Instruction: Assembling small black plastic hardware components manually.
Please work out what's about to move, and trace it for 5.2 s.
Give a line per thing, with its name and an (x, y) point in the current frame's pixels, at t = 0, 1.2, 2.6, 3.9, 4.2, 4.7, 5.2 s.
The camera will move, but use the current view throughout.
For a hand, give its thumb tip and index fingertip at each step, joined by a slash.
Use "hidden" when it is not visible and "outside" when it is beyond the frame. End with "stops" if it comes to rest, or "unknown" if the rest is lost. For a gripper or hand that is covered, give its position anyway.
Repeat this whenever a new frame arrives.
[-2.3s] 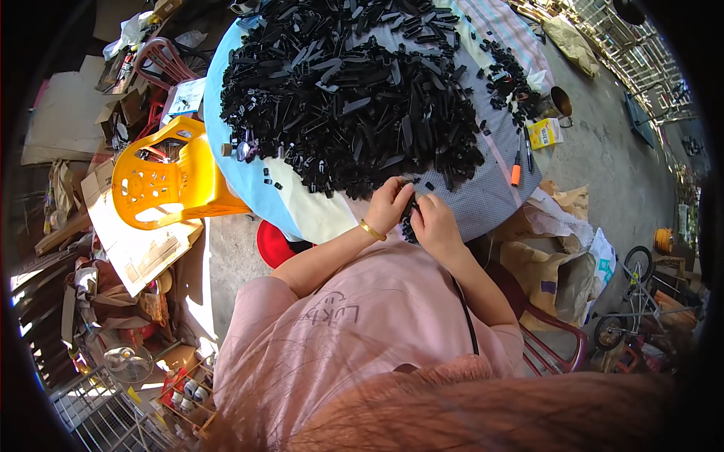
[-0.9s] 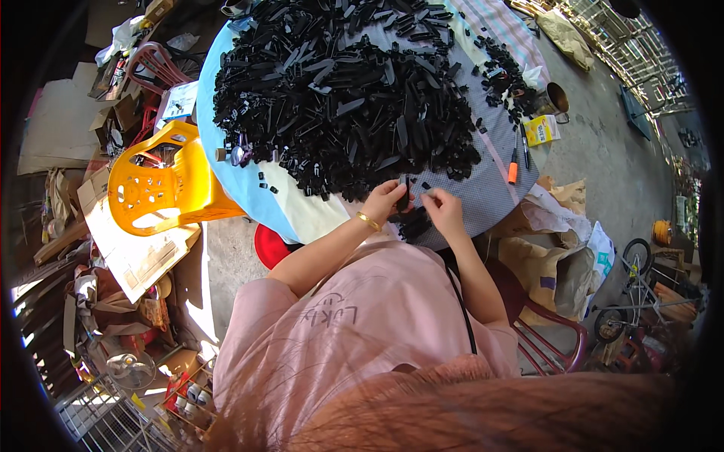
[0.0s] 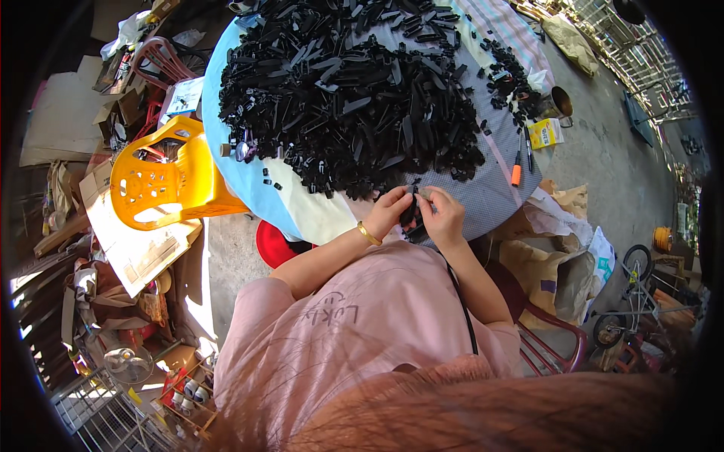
long black plastic piece: hidden hidden hidden (435, 166) (432, 195) (412, 191) (413, 202)
left hand: (406, 195)/(415, 192) (414, 205)/(415, 216) (408, 185)/(415, 189) (416, 217)/(418, 200) (413, 198)/(428, 184) (407, 175)/(422, 177) (409, 186)/(416, 196)
right hand: (420, 196)/(426, 197) (417, 218)/(433, 218) (420, 199)/(424, 197) (434, 177)/(442, 172) (426, 197)/(429, 193) (437, 181)/(440, 178) (425, 189)/(435, 188)

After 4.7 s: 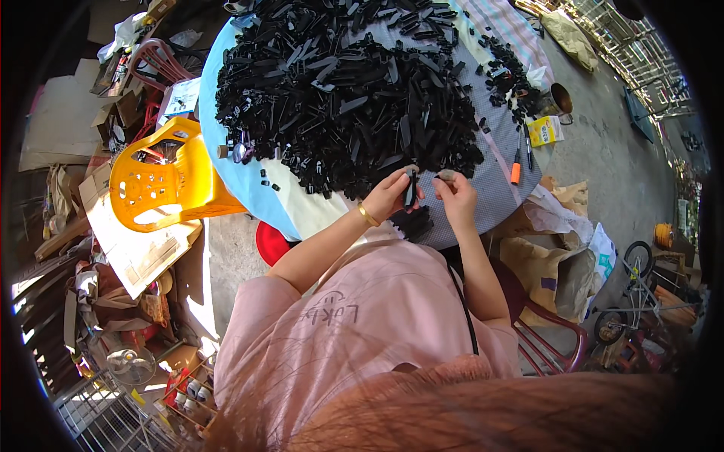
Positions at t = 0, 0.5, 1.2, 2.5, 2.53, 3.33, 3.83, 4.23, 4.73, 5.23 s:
long black plastic piece: (411, 191) (411, 202) (412, 207) (417, 215) (418, 214) (413, 204) (412, 197) (410, 200) (412, 207) (405, 210)
left hand: (405, 175)/(420, 176) (407, 186)/(415, 196) (406, 188)/(414, 196) (417, 202)/(411, 208) (418, 202)/(412, 209) (408, 186)/(420, 194) (403, 181)/(416, 188) (404, 181)/(416, 188) (409, 189)/(408, 189) (404, 179)/(401, 178)
right hand: (435, 181)/(439, 177) (423, 189)/(434, 188) (420, 201)/(425, 200) (415, 223)/(427, 218) (415, 226)/(429, 219) (458, 175)/(461, 171) (443, 172)/(445, 163) (423, 195)/(426, 189) (415, 213)/(421, 210) (402, 227)/(403, 215)

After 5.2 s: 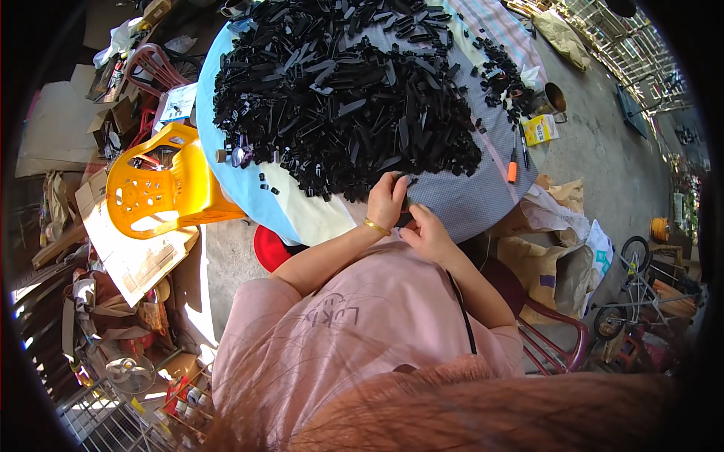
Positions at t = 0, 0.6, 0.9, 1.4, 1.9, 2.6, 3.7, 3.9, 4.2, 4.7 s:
long black plastic piece: hidden (441, 147) (418, 182) (409, 186) (406, 195) (412, 198) (415, 203) (414, 203) stops
left hand: (403, 180)/(400, 179) (420, 219)/(412, 205) (414, 180)/(419, 176) (411, 191)/(409, 189) (403, 182)/(416, 185) (409, 188)/(420, 186) (415, 203)/(415, 201) (412, 199)/(413, 195) (412, 190)/(410, 192) (412, 182)/(413, 202)
right hand: (403, 228)/(404, 216) (435, 153)/(445, 144) (421, 190)/(417, 185) (453, 176)/(458, 168) (456, 178)/(463, 175) (423, 189)/(434, 191) (418, 212)/(425, 211) (416, 207)/(422, 208) (415, 201)/(421, 201) (425, 196)/(429, 186)

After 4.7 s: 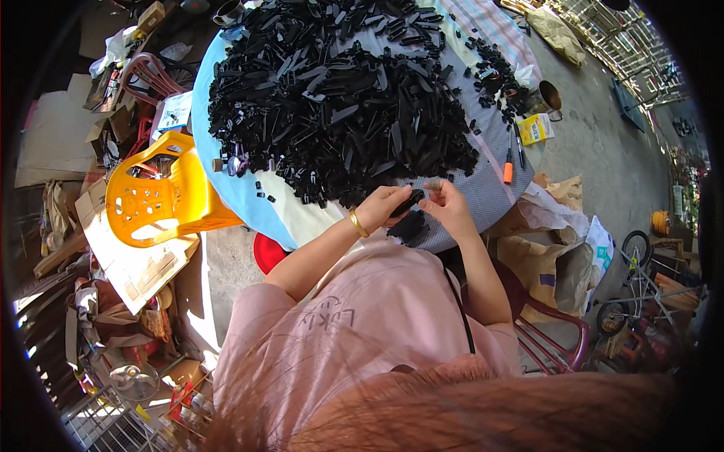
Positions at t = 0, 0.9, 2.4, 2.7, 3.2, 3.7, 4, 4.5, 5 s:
long black plastic piece: (406, 203) (397, 201) (408, 203) (404, 213) (398, 219) (417, 224) hidden hidden hidden
long black plastic piece: hidden (439, 142) (439, 142) (439, 142) (439, 142) (445, 142) (420, 186) (414, 192) (412, 201)
left hand: (406, 187)/(408, 206) (393, 187)/(401, 190) (405, 191)/(403, 188) (407, 202)/(404, 197) (396, 178)/(385, 172) (421, 236)/(421, 209) (417, 192)/(421, 185) (413, 197)/(414, 189) (405, 192)/(414, 189)
right hand: (419, 201)/(424, 191) (445, 171)/(453, 168) (415, 210)/(421, 206) (408, 230)/(415, 227) (398, 227)/(394, 202) (439, 152)/(457, 135) (426, 189)/(420, 183) (451, 178)/(458, 177) (425, 192)/(429, 189)

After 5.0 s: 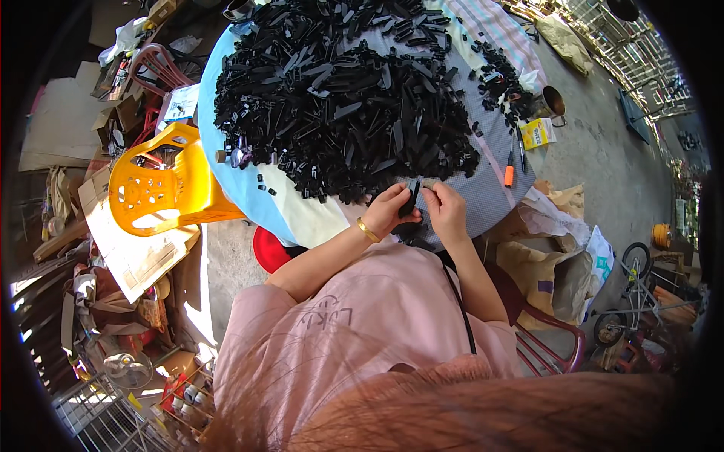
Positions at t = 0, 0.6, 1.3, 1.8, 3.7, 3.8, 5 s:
long black plastic piece: (411, 198) (413, 202) (413, 215) (406, 207) (406, 196) (406, 197) (398, 202)
left hand: (405, 190)/(414, 187) (409, 195)/(417, 190) (409, 207)/(407, 208) (403, 198)/(400, 202) (399, 180)/(409, 181) (399, 181)/(410, 181) (403, 187)/(394, 180)
right hand: (425, 190)/(428, 187) (427, 195)/(427, 190) (417, 215)/(423, 216) (408, 208)/(414, 209) (417, 193)/(419, 190) (419, 192)/(421, 189) (409, 213)/(409, 207)

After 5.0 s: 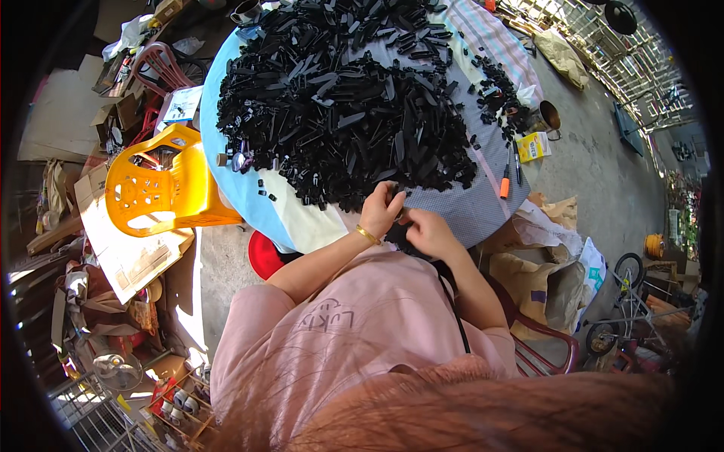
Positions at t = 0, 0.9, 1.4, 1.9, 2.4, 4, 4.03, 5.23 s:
long black plastic piece: hidden (410, 195) (406, 206) (407, 207) (402, 208) (405, 218) (405, 218) (391, 209)
small black plastic clip: hidden hidden (451, 185) (429, 191) (414, 200) hidden hidden hidden
left hand: (403, 197)/(395, 190) (408, 192)/(411, 187) (403, 202)/(409, 198) (406, 213)/(410, 194) (396, 202)/(406, 188) (404, 207)/(405, 208) (404, 208)/(407, 209) (386, 194)/(403, 199)
right hand: (408, 222)/(408, 217) (416, 196)/(413, 189) (452, 188)/(454, 183) (432, 194)/(429, 186) (413, 206)/(416, 201) (406, 221)/(411, 221) (406, 221)/(412, 221) (416, 200)/(412, 192)

